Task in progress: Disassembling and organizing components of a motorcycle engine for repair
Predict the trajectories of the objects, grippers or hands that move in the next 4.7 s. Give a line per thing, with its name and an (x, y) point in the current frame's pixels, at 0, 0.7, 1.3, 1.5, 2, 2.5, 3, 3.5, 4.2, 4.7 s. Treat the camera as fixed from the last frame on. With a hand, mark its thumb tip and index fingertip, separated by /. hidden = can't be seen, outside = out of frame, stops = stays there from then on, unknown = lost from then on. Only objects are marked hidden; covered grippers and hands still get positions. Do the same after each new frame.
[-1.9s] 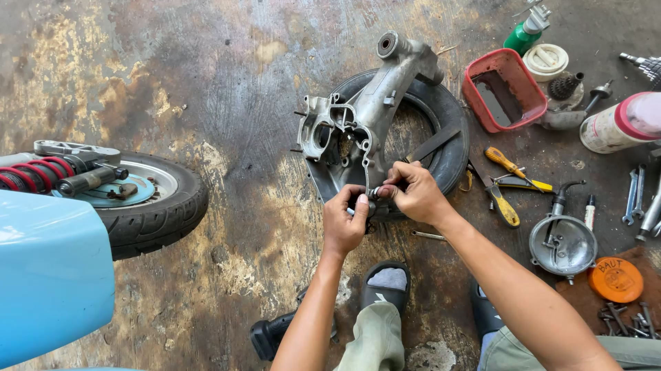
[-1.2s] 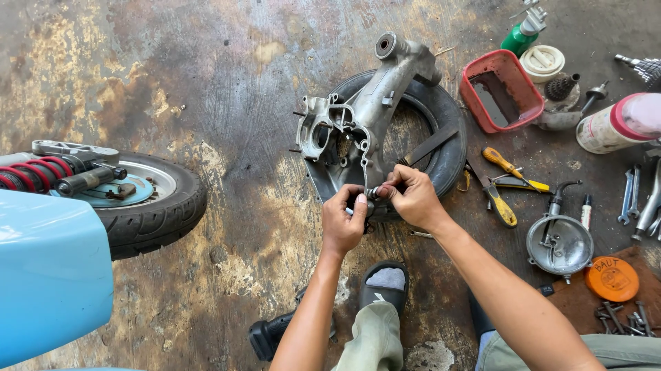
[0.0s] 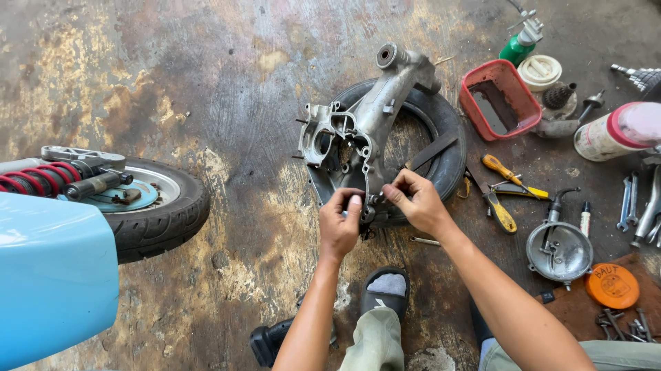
grey metal engine crankcase: (360, 132) (360, 147) (348, 141) (346, 137) (356, 129) (365, 126) (372, 123) (378, 125) (371, 126) (352, 129)
left hand: (355, 200)/(365, 195) (337, 204)/(340, 202) (335, 211)/(337, 205) (337, 210)/(319, 181) (341, 209)/(315, 174) (345, 209)/(317, 173) (355, 212)/(326, 175) (360, 215)/(329, 179) (356, 215)/(326, 177) (328, 211)/(313, 176)
right hand: (385, 188)/(391, 194) (357, 165)/(392, 142) (383, 170)/(384, 141) (382, 173)/(379, 156) (386, 169)/(387, 158) (392, 170)/(393, 154) (399, 173)/(400, 158) (401, 176)/(400, 159) (397, 176)/(395, 162) (386, 174)/(382, 161)

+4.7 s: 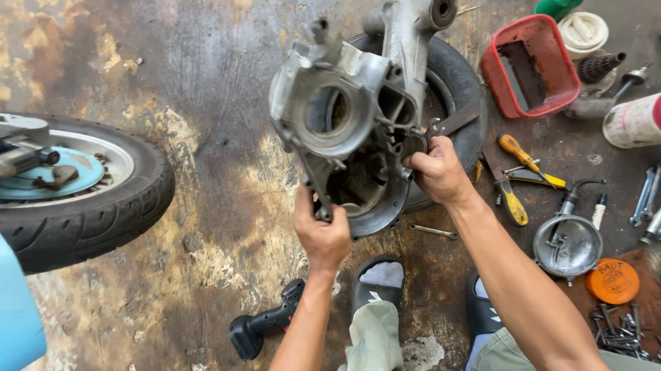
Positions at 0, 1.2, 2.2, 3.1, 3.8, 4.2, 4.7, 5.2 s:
grey metal engine crankcase: (362, 111) (329, 113) (355, 113) (343, 114) (329, 101) stops
small open-ended wrench: hidden hidden hidden hidden hidden (437, 235) (459, 217) (459, 217)
left hand: (336, 206)/(317, 168) (296, 193)/(292, 187) (324, 187)/(317, 176) (350, 214)/(346, 199) (352, 204)/(337, 183) (417, 233)/(419, 225) (436, 185)/(445, 169) (609, 122)/(606, 120)
right hand: (400, 163)/(396, 147) (325, 142)/(360, 111) (366, 151)/(395, 128) (360, 215)/(358, 205) (420, 207)/(425, 194) (432, 221)/(437, 216) (456, 153)/(456, 146) outside

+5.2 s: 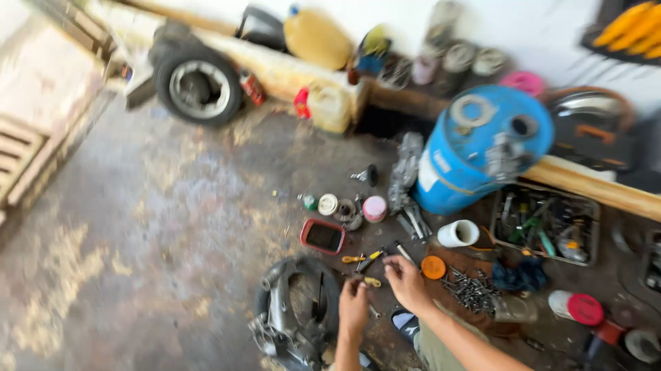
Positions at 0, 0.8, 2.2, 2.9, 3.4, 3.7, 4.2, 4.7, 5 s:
left hand: (363, 287)/(365, 279) (438, 346)/(445, 339) outside outside outside outside outside outside outside
right hand: (387, 270)/(383, 264) outside/(586, 366) outside outside outside outside outside outside outside

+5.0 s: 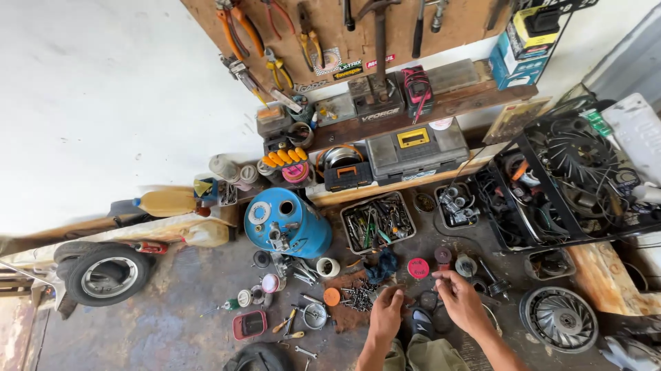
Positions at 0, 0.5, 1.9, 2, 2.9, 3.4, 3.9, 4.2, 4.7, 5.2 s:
left hand: (399, 293)/(405, 289) (392, 283)/(397, 277) (383, 282)/(390, 276) (382, 282)/(388, 276) (401, 291)/(409, 291) (437, 288)/(442, 287) (563, 255)/(558, 252) (584, 240)/(576, 237) (608, 237)/(594, 212) (574, 230)/(566, 218)
right hand: (437, 284)/(433, 278) (426, 284)/(423, 276) (416, 284)/(413, 276) (413, 286)/(412, 278) (432, 325)/(430, 316) (493, 314)/(490, 305) (619, 304)/(611, 292) outside (657, 228)/(650, 220) (565, 215)/(571, 215)

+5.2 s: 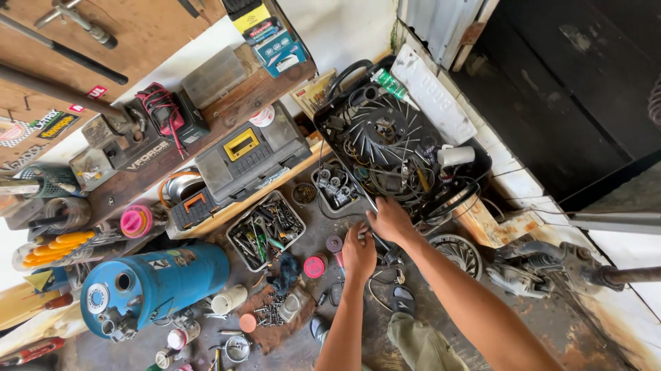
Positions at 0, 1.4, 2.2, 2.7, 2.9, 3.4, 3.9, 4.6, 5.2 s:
black finned flywheel fan: (384, 131) (390, 129) (417, 128) (414, 120) (414, 114) (408, 118) (378, 130) (399, 139) (407, 137)
left hand: (369, 236)/(364, 223) (389, 206)/(358, 176) stops
right hand: (368, 214)/(378, 208) (377, 159)/(377, 134) (419, 146)/(427, 131) (420, 137)/(425, 126) (419, 127)/(423, 119) (412, 135)/(417, 123) (372, 152)/(379, 137) (393, 168)/(398, 150) (355, 148)/(339, 127)

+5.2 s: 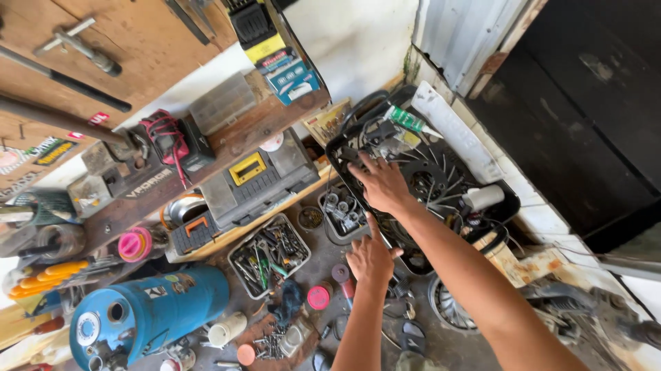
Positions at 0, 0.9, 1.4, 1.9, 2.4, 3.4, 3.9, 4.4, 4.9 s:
left hand: (399, 249)/(366, 216) (398, 246)/(364, 213) (397, 247)/(364, 214) (397, 243)/(365, 212) (389, 301)/(377, 293) outside outside outside outside
right hand: (369, 186)/(352, 165) (383, 176)/(382, 150) (382, 179)/(381, 150) (403, 188)/(400, 174) (397, 271)/(393, 256) outside outside outside outside

